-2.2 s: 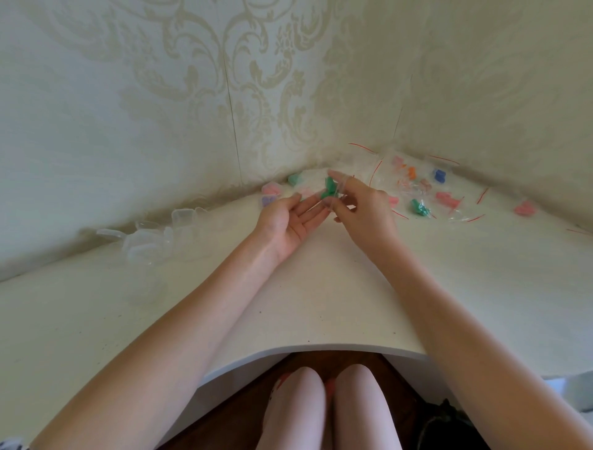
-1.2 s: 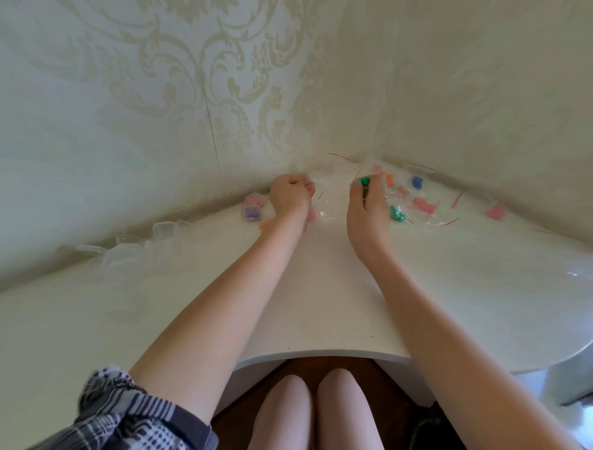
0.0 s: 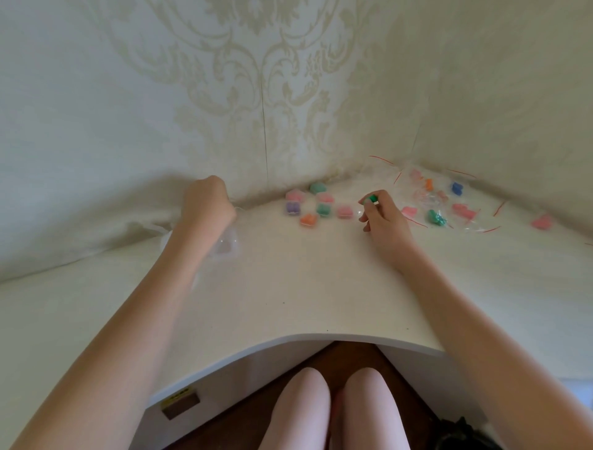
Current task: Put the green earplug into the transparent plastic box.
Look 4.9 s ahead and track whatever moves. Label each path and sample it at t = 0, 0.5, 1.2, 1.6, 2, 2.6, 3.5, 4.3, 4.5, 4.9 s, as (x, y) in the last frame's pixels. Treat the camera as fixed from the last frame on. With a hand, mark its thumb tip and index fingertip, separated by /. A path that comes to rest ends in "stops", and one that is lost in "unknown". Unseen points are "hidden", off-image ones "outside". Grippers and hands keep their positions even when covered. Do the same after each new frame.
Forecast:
green earplugs: (373, 199) (348, 192) (325, 199) (322, 210) (322, 213) (320, 215) (315, 222) (306, 233) (310, 235) (343, 213)
transparent plastic box: (223, 243) (295, 197) (304, 200) (307, 211) (312, 221) (305, 222) (308, 226) (310, 235) (312, 235) (316, 221)
left hand: (226, 214)/(223, 206) (305, 215)/(312, 183) (310, 190)/(307, 179) (306, 194)/(313, 188) (319, 207)/(330, 203) (319, 213)/(324, 205) (320, 216)/(328, 211) (311, 215)/(334, 217) (320, 228)/(331, 220) (319, 224)/(333, 221)
right hand: (368, 202)/(361, 202) (344, 195)/(335, 193) (325, 204)/(316, 197) (318, 218)/(314, 199) (321, 215)/(315, 199) (320, 222)/(311, 206) (326, 219)/(322, 215) (314, 228)/(308, 223) (319, 226)/(317, 224) (332, 215)/(329, 207)

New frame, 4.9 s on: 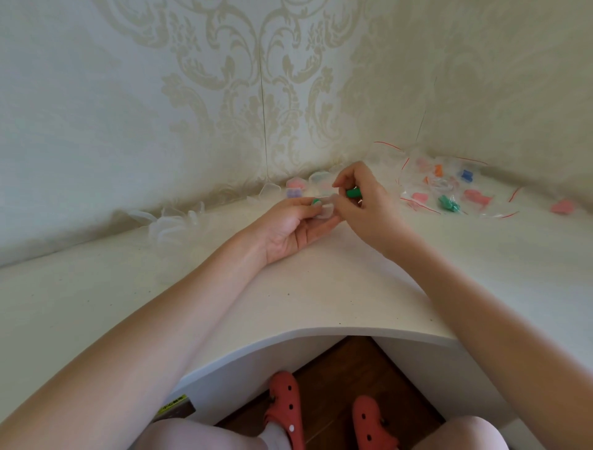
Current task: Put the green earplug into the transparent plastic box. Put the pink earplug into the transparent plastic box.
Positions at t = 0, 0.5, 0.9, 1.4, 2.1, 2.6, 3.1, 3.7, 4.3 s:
green earplugs: (352, 194) (325, 199) (322, 209) (318, 199) (354, 184) (342, 186) (338, 180) stops
transparent plastic box: (322, 204) (318, 202) (321, 206) (318, 200) (355, 184) (342, 187) (338, 180) stops
pink earplugs: (420, 199) (420, 199) (420, 199) (420, 199) (420, 199) (420, 199) (420, 199) (424, 164) (317, 195)
clear zip bag with red stripe: (420, 200) (420, 200) (420, 200) (420, 200) (420, 200) (420, 200) (420, 200) (419, 169) (328, 202)
left hand: (325, 210)/(340, 205) (325, 203)/(336, 202) (325, 206)/(338, 204) (326, 205)/(339, 196) (299, 190)/(307, 198) (269, 204)/(277, 188) (268, 205)/(276, 185) (289, 198)/(300, 188) (325, 208)/(325, 197)
right hand: (340, 199)/(336, 189) (332, 191)/(326, 187) (327, 201)/(330, 201) (322, 204)/(318, 182) (368, 179)/(360, 179) (353, 196)/(343, 180) (376, 182)/(372, 150) (432, 156)/(425, 151) (343, 177)/(341, 182)

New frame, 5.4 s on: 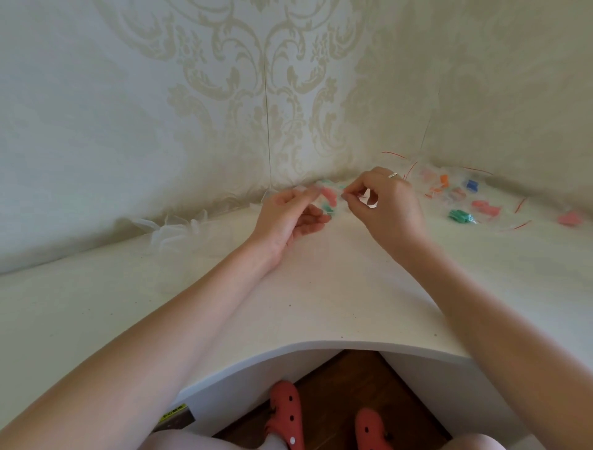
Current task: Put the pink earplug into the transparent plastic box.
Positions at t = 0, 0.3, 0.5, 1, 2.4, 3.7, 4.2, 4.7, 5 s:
pink earplugs: (329, 196) hidden hidden hidden hidden (339, 198) (335, 205) (355, 181) (343, 190)
clear zip bag with red stripe: (329, 200) (327, 201) (327, 201) (327, 204) (319, 192) (331, 203) (314, 201) (303, 196) (320, 197)
left hand: (323, 185)/(324, 202) (325, 201)/(327, 203) (325, 204)/(327, 206) (324, 207)/(324, 221) (322, 206)/(314, 222) (308, 200)/(303, 170) (293, 193)/(285, 179) (278, 207)/(280, 188) (305, 195)/(302, 193)
right hand: (350, 195)/(348, 197) (337, 204)/(341, 208) (333, 209)/(344, 211) (330, 203)/(339, 212) (336, 212)/(318, 181) (334, 205)/(332, 201) (337, 210)/(333, 209) (355, 179)/(354, 187) (339, 189)/(344, 199)

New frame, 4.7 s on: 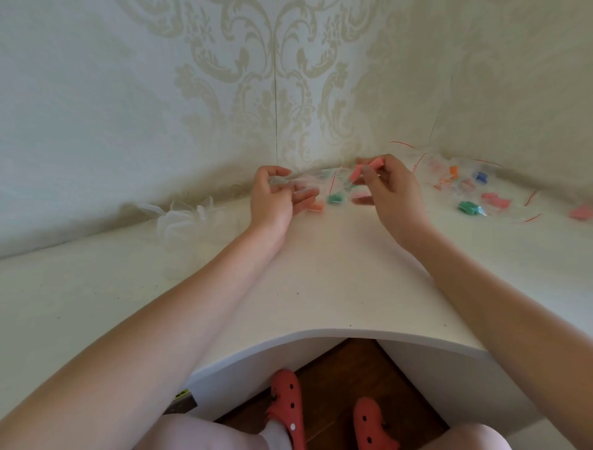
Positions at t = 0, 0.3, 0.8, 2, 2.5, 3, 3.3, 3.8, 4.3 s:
pink earplugs: (367, 168) (354, 178) (381, 175) (337, 183) (334, 190) (330, 192) (327, 197) (326, 199) (330, 202)
transparent plastic box: hidden hidden (278, 183) (314, 187) (326, 191) (319, 193) (321, 195) stops
clear zip bag with red stripe: (311, 184) (329, 185) (399, 171) (405, 188) stops
left hand: (285, 196)/(288, 176) (313, 183)/(310, 181) (279, 200)/(278, 189) (324, 191)/(320, 190) (325, 191)/(328, 184) (321, 188)/(320, 186) (320, 187)/(320, 186) (325, 199)/(328, 190) (328, 199)/(330, 192)
right hand: (365, 168)/(363, 176) (348, 177)/(354, 187) (378, 178)/(378, 180) (331, 184)/(331, 197) (327, 193)/(325, 201) (329, 190)/(332, 185) (329, 195)/(330, 182) (329, 196)/(324, 188) (337, 185)/(334, 190)

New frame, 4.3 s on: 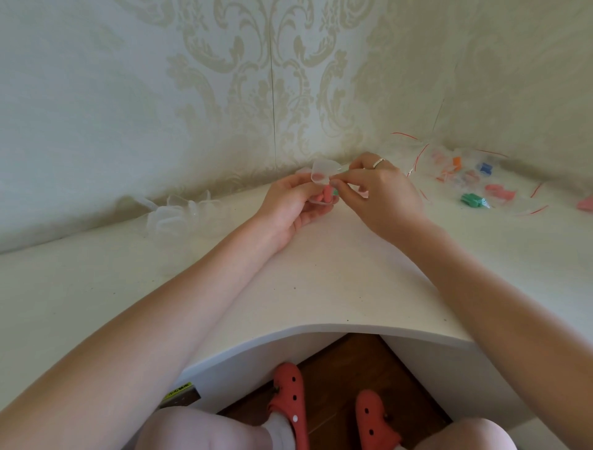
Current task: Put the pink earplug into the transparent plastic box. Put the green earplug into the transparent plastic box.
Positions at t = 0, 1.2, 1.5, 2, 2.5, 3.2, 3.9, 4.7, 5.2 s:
pink earplugs: (329, 195) (355, 181) stops
transparent plastic box: (324, 187) (355, 181) stops
green earplugs: (473, 199) (473, 199) (473, 199) (411, 195) (349, 190) (327, 189) (330, 193) (333, 197) (334, 190)
clear zip bag with red stripe: (476, 197) (476, 197) (476, 197) (413, 184) (350, 172) (318, 181) (320, 177) (330, 183) (335, 183)
left hand: (326, 192)/(329, 185) (274, 178)/(280, 176) (278, 184)/(283, 180) (290, 194)/(295, 191) (341, 185)/(336, 179) (314, 175)/(302, 187) (323, 179)/(321, 190) (329, 182)/(326, 194) (321, 189)/(317, 201)
right hand: (336, 177)/(333, 183) (366, 187)/(349, 173) (383, 184)/(362, 160) (460, 193)/(456, 183) (371, 166)/(365, 151) (323, 196)/(327, 186) (330, 190)/(324, 186) (339, 188)/(339, 194) (357, 172)/(361, 168)

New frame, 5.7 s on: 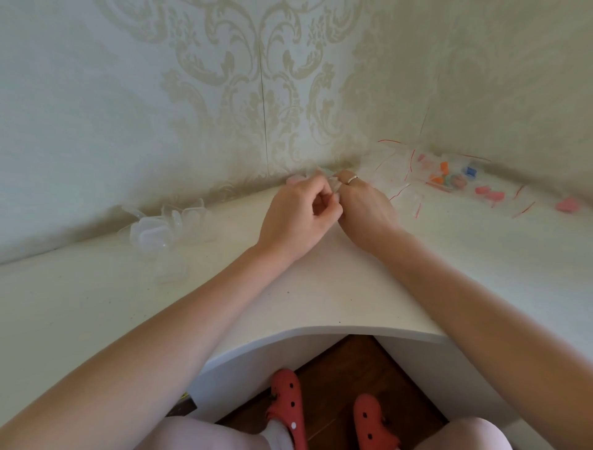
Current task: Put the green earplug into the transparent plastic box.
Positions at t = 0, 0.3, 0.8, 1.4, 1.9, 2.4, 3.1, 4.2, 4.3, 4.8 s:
green earplugs: (317, 186) (313, 179) (315, 189) (320, 184) (318, 180) (340, 164) (401, 147) (379, 202) (382, 203) (384, 198)
clear zip bag with red stripe: (329, 183) (326, 184) (324, 187) (319, 184) (305, 185) (308, 180) (387, 166) stops
left hand: (335, 197)/(325, 207) (299, 181)/(289, 177) (309, 183)/(299, 185) (296, 183)/(299, 185) (271, 184)/(275, 180) (297, 187)/(286, 185) (309, 202)/(315, 199) (359, 228)/(378, 207) (372, 224)/(379, 198) (377, 205)/(379, 200)
right hand: (341, 195)/(328, 188) (343, 187)/(317, 173) (317, 193)/(307, 182) (319, 191)/(316, 173) (325, 183)/(319, 183) (348, 164)/(332, 170) (400, 153)/(400, 147) (377, 204)/(383, 199) (375, 206)/(383, 201) (382, 199)/(395, 195)

